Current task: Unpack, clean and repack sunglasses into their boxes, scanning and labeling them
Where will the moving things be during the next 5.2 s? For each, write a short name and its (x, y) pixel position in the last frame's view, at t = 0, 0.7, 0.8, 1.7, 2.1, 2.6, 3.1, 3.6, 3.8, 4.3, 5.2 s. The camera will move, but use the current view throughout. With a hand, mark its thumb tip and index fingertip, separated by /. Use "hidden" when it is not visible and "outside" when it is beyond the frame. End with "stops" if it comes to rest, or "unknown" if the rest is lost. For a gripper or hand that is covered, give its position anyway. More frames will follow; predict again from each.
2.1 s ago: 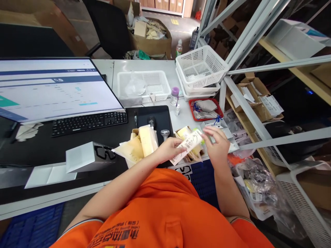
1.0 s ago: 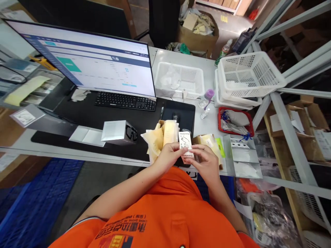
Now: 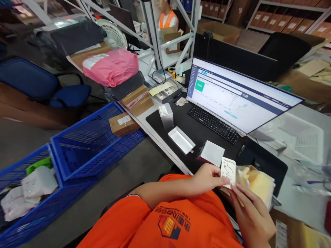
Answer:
label strip on yellow backing: (228, 172) (193, 139) (188, 138) (203, 136) (206, 136) (206, 136) (206, 137) (205, 136) (206, 136) (206, 137) (219, 144)
white product label: hidden (195, 160) (207, 163) (214, 149) (213, 150) (212, 150) stops
left hand: (237, 185)/(230, 184) (194, 136)/(195, 139) (189, 132)/(189, 134) (205, 144)/(206, 140) (206, 145)/(208, 142) (206, 145)/(207, 142) (206, 145)/(207, 142) (206, 144)/(207, 142) (206, 144)/(207, 142) (206, 145)/(207, 143) (214, 150)/(221, 147)
right hand: (232, 194)/(235, 186) (206, 171)/(200, 168) (220, 168)/(219, 169) (214, 143)/(219, 142) (214, 146)/(220, 144) (214, 146)/(220, 143) (214, 145)/(220, 143) (214, 146)/(219, 142) (213, 147)/(221, 141) (213, 150)/(221, 141) (215, 152)/(212, 153)

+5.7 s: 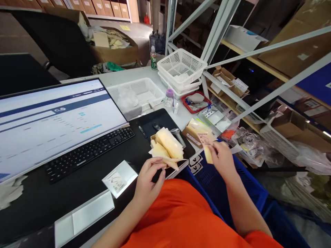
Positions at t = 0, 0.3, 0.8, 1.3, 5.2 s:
label strip on yellow backing: (208, 146) (223, 134) (211, 134) hidden hidden
left hand: (162, 169)/(167, 166) (196, 141)/(198, 140) (204, 132)/(200, 134) (197, 126)/(199, 120) (117, 209)/(83, 197)
right hand: (208, 145)/(207, 151) (227, 133)/(227, 136) (221, 134)/(220, 137) (207, 130)/(207, 133) (184, 148)/(178, 143)

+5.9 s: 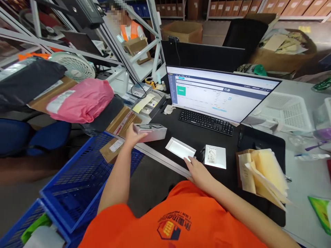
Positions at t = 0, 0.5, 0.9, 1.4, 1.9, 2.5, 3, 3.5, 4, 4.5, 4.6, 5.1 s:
white product label: (211, 156) (211, 156) (211, 156) (211, 156) (211, 156) (211, 156) (211, 156) (211, 156) (211, 156) (211, 156) (212, 152) (203, 158)
silver sunglasses box: (213, 156) (213, 156) (213, 156) (213, 156) (213, 156) (213, 156) (213, 156) (213, 156) (213, 156) (213, 156) (212, 152) (205, 161)
silver sunglasses box sleeve: (151, 132) (145, 146) (139, 161) (218, 177) outside outside outside outside outside outside outside hidden
silver inner box tray: (180, 149) (171, 152) (208, 169) outside hidden hidden hidden hidden hidden hidden hidden hidden
right hand: (191, 175)/(185, 158) (180, 160)/(184, 140) (223, 190)/(230, 156) outside/(306, 237) outside outside outside outside outside unknown

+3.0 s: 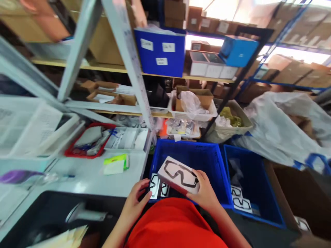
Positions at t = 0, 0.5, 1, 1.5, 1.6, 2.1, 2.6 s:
silver sunglasses box sleeve: (179, 176) (154, 147) (138, 131) (138, 131) (138, 131) hidden hidden
cardboard box of yellow label sheets: (62, 238) (62, 238) (62, 238) (62, 238) (62, 238) (62, 238) outside
left hand: (150, 191)/(149, 182) (131, 216)/(133, 209) outside unknown
right hand: (190, 194)/(192, 170) (162, 156)/(164, 141) (140, 136)/(142, 127) unknown

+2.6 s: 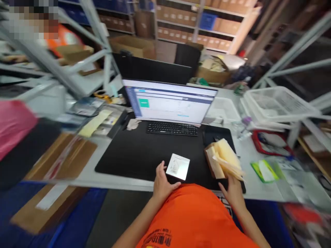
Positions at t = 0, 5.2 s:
long yellow sticker sheet: (96, 123) (108, 135)
left hand: (179, 181)/(164, 162) (103, 135)/(105, 136)

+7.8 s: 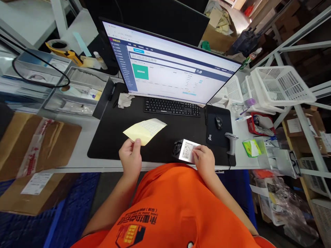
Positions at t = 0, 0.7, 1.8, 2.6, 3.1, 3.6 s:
silver sunglasses box: (187, 151) (187, 151) (184, 151) (198, 146) (199, 156) (241, 166)
long yellow sticker sheet: (145, 130) (131, 133) (77, 105) (83, 104) stops
left hand: (139, 139)/(141, 142) (128, 137)/(131, 139) (67, 101)/(72, 100) (144, 130)/(142, 129) (185, 143)/(185, 139) (247, 169)/(240, 153)
right hand: (194, 151)/(191, 154) (194, 150)/(197, 140) (188, 163)/(193, 139) (201, 159)/(222, 143) (205, 177)/(233, 161) (242, 185)/(256, 165)

